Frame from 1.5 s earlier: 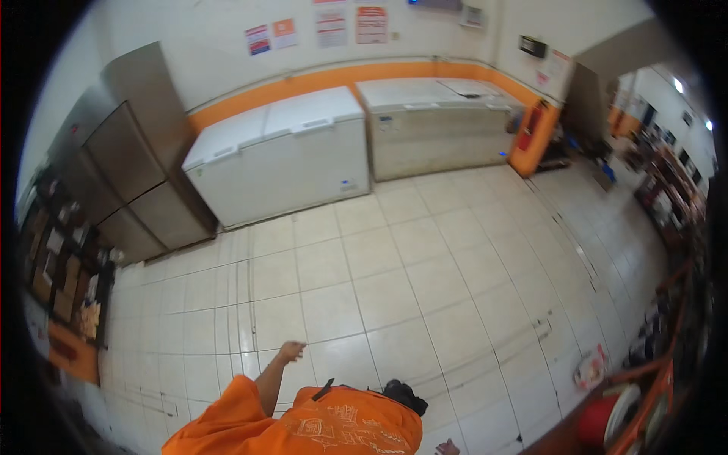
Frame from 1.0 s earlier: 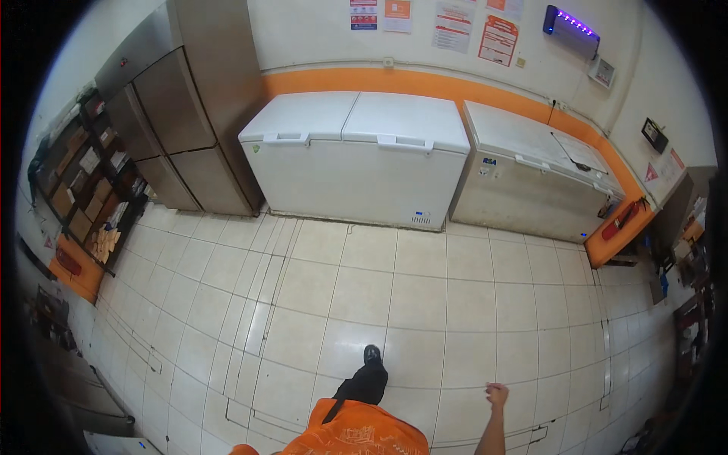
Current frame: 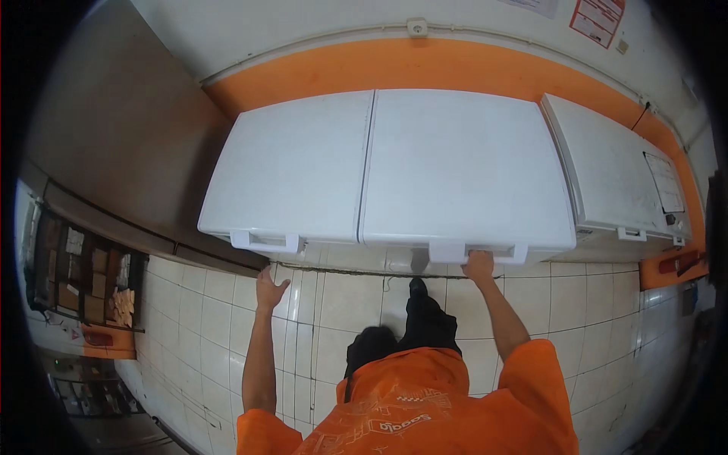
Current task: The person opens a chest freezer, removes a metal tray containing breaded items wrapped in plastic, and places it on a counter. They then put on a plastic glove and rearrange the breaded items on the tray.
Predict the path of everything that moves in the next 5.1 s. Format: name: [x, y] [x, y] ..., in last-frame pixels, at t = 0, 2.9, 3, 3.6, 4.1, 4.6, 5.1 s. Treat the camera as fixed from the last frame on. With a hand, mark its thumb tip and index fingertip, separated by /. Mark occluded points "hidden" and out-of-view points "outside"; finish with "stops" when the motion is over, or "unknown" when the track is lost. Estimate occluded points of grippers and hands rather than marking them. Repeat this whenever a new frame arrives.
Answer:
white chest freezer lid (wider): [466, 168] [486, 64] [486, 64] hidden hidden hidden hidden
metal tray of breaded items: hidden [460, 165] [460, 165] [462, 234] [458, 235] stops
clear plastic wrap with label: hidden [456, 165] [456, 165] [456, 232] [451, 234] stops
left hand: [290, 284]/[271, 268] [371, 188]/[345, 178] [372, 186]/[346, 177] [364, 183]/[339, 177] [359, 182]/[337, 179] stops
right hand: [464, 268]/[470, 255] [510, 77]/[521, 63] [509, 105]/[520, 93] [499, 245]/[497, 244] stops

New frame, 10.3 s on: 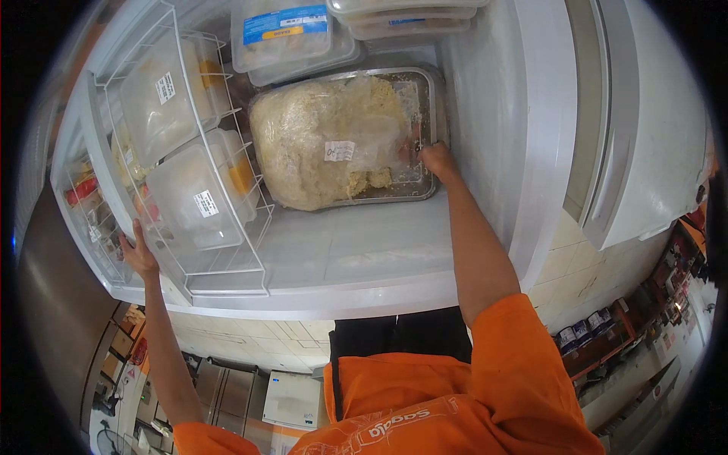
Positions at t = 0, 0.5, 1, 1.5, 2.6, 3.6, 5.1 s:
metal tray of breaded items: [346, 139] [346, 139] [346, 140] [356, 136] [349, 157] [407, 153] [637, 179]
clear plastic wrap with label: [332, 141] [333, 141] [333, 141] [347, 128] [337, 130] [383, 138] [641, 167]
left hand: [139, 224]/[124, 228] [136, 221]/[127, 226] [137, 222]/[127, 224] [277, 188]/[252, 167] [277, 129]/[263, 124] [332, 136]/[360, 137] [601, 150]/[589, 104]
right hand: [422, 153]/[427, 152] [423, 151]/[427, 152] [422, 153]/[428, 152] [429, 152]/[431, 154] [424, 196]/[438, 185] [480, 241]/[504, 183] [629, 277]/[620, 265]

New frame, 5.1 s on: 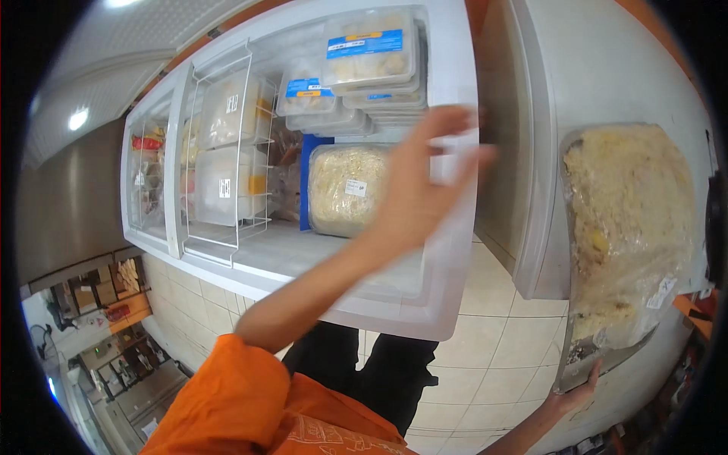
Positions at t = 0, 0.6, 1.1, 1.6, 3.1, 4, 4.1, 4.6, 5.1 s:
metal tray of breaded items: [623, 253] [627, 219] stops
clear plastic wrap with label: [629, 239] [635, 213] stops
left hand: [483, 158]/[469, 121] [337, 211]/[322, 165] [348, 202]/[335, 167] [338, 213]/[324, 171] [340, 218]/[329, 167] stops
right hand: [603, 362]/[595, 351] [479, 223]/[512, 205] [457, 85]/[507, 69] [438, 98]/[492, 110] [437, 94]/[486, 106] stops

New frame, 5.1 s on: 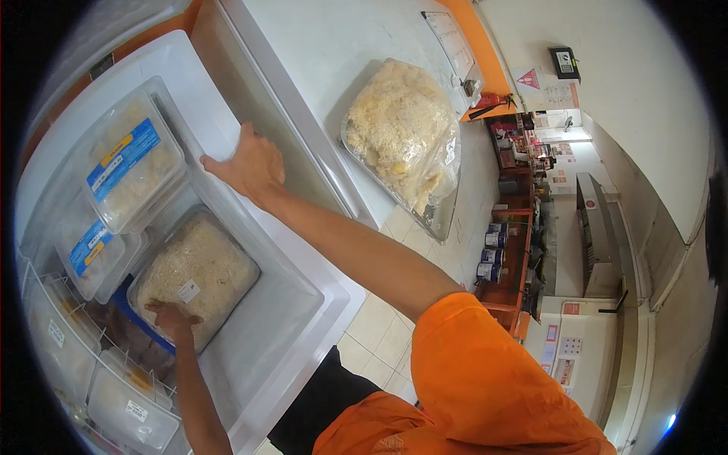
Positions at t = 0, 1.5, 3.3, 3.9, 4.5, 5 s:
right hand: [209, 162]/[247, 141] [226, 131]/[258, 130] [225, 131]/[261, 121] [227, 129]/[260, 120] [230, 128]/[266, 117] [245, 120]/[277, 101]

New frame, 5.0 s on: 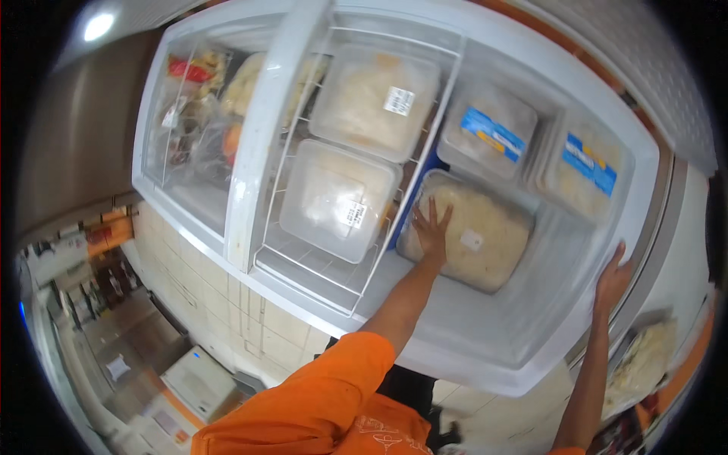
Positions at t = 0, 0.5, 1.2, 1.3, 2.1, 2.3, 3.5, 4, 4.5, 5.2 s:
metal tray of breaded items: [639, 364] [639, 364] [639, 364] [639, 364] [639, 364] [639, 364] [639, 364] [639, 364] [639, 364] [616, 389]
clear plastic wrap with label: [644, 364] [644, 364] [644, 364] [644, 364] [644, 364] [644, 364] [644, 364] [644, 364] [644, 364] [640, 349]
left hand: [442, 251]/[448, 203] [438, 232]/[449, 201] [434, 232]/[446, 200] [429, 230]/[444, 201] [428, 255]/[433, 196] [424, 253]/[433, 195] [425, 257]/[435, 201] [450, 251]/[445, 207] [577, 405]/[596, 396] [657, 344]/[653, 341]
right hand: [622, 244]/[633, 253] [622, 237]/[627, 245] [622, 237]/[632, 249] [621, 238]/[631, 251] [613, 235]/[608, 255] [613, 233]/[607, 254] [612, 237]/[608, 254] [608, 247]/[615, 253] [556, 424]/[556, 414] [578, 382]/[581, 375]

